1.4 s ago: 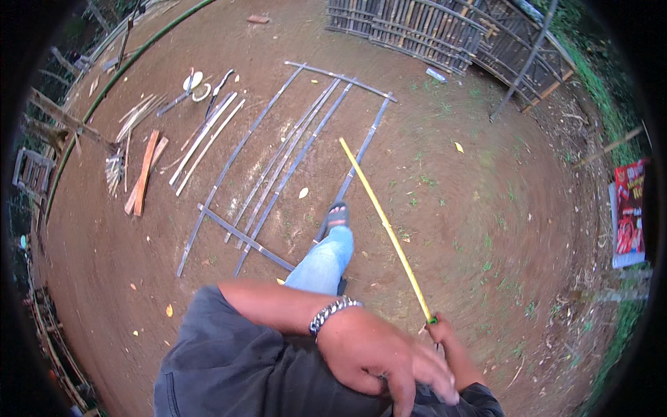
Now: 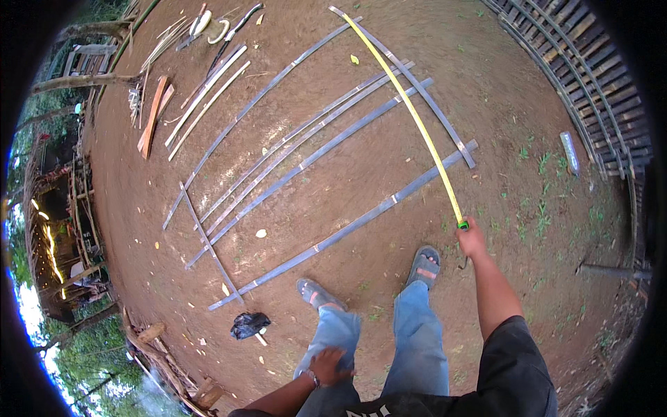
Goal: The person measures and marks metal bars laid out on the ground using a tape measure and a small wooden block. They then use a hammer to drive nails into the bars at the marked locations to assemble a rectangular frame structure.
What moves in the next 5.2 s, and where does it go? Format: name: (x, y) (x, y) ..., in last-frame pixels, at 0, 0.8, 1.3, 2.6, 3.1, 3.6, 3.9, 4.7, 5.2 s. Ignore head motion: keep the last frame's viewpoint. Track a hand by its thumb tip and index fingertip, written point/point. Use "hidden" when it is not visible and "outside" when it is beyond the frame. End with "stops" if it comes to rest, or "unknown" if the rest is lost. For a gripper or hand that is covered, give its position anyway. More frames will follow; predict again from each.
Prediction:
green tape measure with yellow blade: (419, 123) (433, 127) (437, 125) (437, 125) (437, 124) (428, 123) (404, 119) (255, 231) (235, 259)
left hand: (352, 376)/(344, 352) (366, 383)/(351, 367) (364, 380)/(348, 367) (362, 379)/(346, 368) (361, 379)/(346, 368) (364, 380)/(348, 369) (342, 375)/(330, 365) (275, 379)/(276, 369) (250, 394)/(252, 381)
right hand: (459, 233)/(465, 220) (473, 201)/(479, 190) (474, 199)/(479, 188) (475, 198)/(479, 188) (475, 198)/(479, 188) (471, 204)/(478, 192) (441, 222)/(449, 210) (298, 320)/(301, 314) (285, 326)/(289, 318)

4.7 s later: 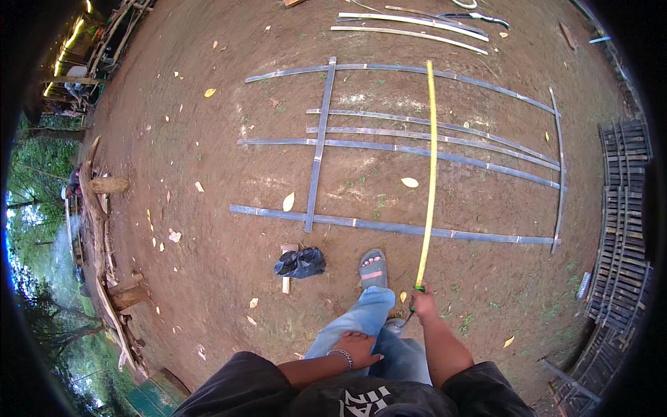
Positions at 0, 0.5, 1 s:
green tape measure with yellow blade: (432, 179) (374, 184) (352, 167)
left hand: (380, 356)/(370, 341) (331, 371)/(330, 351) (271, 312)/(274, 301)
right hand: (412, 292)/(416, 286) (374, 289)/(380, 283) (341, 267)/(352, 260)

